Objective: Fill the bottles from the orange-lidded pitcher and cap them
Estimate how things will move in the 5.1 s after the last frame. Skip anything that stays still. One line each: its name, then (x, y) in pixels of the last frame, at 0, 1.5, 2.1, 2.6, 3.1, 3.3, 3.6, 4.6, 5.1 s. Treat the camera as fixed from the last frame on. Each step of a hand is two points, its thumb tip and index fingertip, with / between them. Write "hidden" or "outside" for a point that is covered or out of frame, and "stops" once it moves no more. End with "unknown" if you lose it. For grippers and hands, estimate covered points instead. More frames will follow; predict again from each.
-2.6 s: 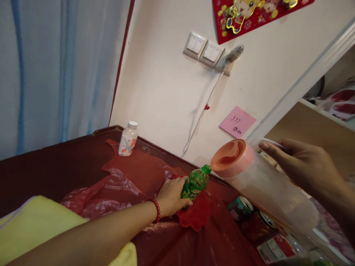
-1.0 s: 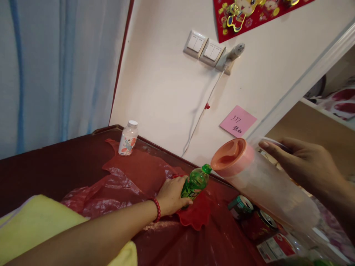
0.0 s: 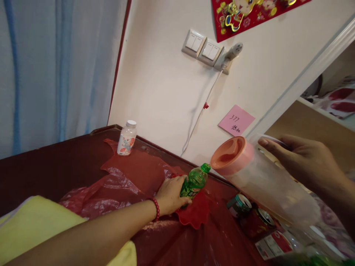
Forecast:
clear pitcher with orange lid: (263, 183) (263, 209) (255, 203) (259, 204) (291, 210) stops
green bottle cap: hidden outside outside outside outside outside outside (206, 245) (226, 207)
left hand: (191, 202)/(191, 182) (190, 192)/(190, 178) (192, 190)/(186, 173) (194, 190)/(188, 174) (195, 191)/(188, 175) (195, 191)/(188, 175) (197, 192)/(189, 177) (196, 190)/(189, 174) (195, 192)/(191, 174)
right hand: (260, 140)/(262, 146) (292, 201)/(282, 213) (279, 207)/(266, 215) (282, 212)/(270, 212) (311, 223)/(314, 222) (267, 222)/(267, 224) outside/(234, 260) (224, 265)/(216, 247) (239, 217)/(241, 209)

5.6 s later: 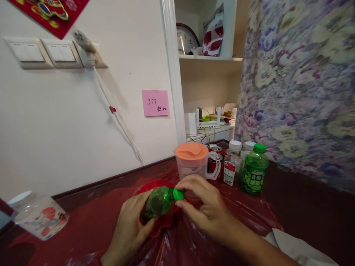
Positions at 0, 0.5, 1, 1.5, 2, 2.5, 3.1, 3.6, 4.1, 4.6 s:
green plastic bottle: (158, 202) (160, 205) (161, 206) (162, 207) (162, 207) (162, 207) (162, 208) (162, 209) (162, 208) (161, 206)
green bottle cap: (179, 194) (178, 200) (180, 205) (180, 206) (180, 206) (180, 208) (180, 209) (180, 211) (179, 209) (178, 206)
right hand: (180, 202)/(175, 191) (179, 210)/(173, 197) (177, 214)/(173, 201) (179, 214)/(173, 202) (180, 214)/(174, 204) (177, 218)/(175, 203) (181, 216)/(177, 208) (177, 220)/(178, 210) (174, 222)/(178, 208) (174, 219)/(175, 202)

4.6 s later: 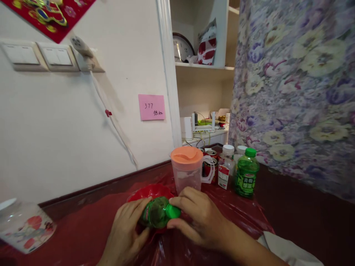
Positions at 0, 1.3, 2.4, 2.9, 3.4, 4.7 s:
green plastic bottle: (156, 212) (167, 206) (157, 208) (151, 208) (154, 208) (231, 184)
green bottle cap: (173, 211) (181, 199) (168, 204) (166, 200) (169, 195) (233, 159)
left hand: (153, 222)/(152, 201) (143, 231)/(149, 202) (148, 223)/(147, 198) (150, 222)/(150, 200) (155, 228)/(148, 200) (144, 219)/(143, 199)
right hand: (169, 225)/(170, 207) (158, 230)/(157, 202) (160, 215)/(163, 206) (158, 210)/(164, 202) (161, 208)/(164, 200) (233, 159)/(238, 152)

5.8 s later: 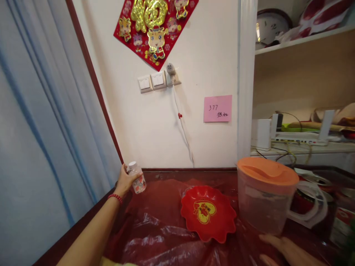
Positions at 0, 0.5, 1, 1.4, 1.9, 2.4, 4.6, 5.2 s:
clear pitcher with orange lid: (265, 196) (265, 196) (265, 196) (265, 196) (265, 196) (265, 196) (259, 194) (268, 189)
clear bottle with white fruit label: hidden (152, 167) (210, 230) (211, 228) (210, 230) (206, 222) (197, 193) (198, 194)
white bottle cap: hidden (154, 151) (260, 251) (259, 254) (260, 254) (272, 250) hidden hidden

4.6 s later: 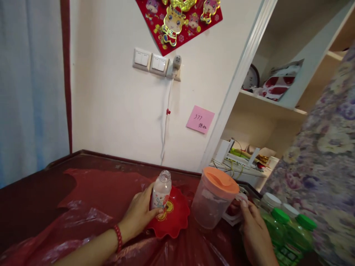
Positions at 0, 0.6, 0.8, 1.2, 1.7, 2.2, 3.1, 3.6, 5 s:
clear pitcher with orange lid: (214, 199) (224, 196) (219, 198) (207, 203) (202, 192) (202, 190) (204, 184) (206, 182) (203, 182)
left hand: (159, 206)/(160, 182) (159, 209)/(159, 184) (159, 209)/(159, 184) (159, 211)/(159, 185) (160, 214)/(159, 187) (160, 214)/(159, 188) (161, 215)/(160, 189) stops
right hand: (241, 201)/(236, 198) (256, 197)/(253, 210) unknown

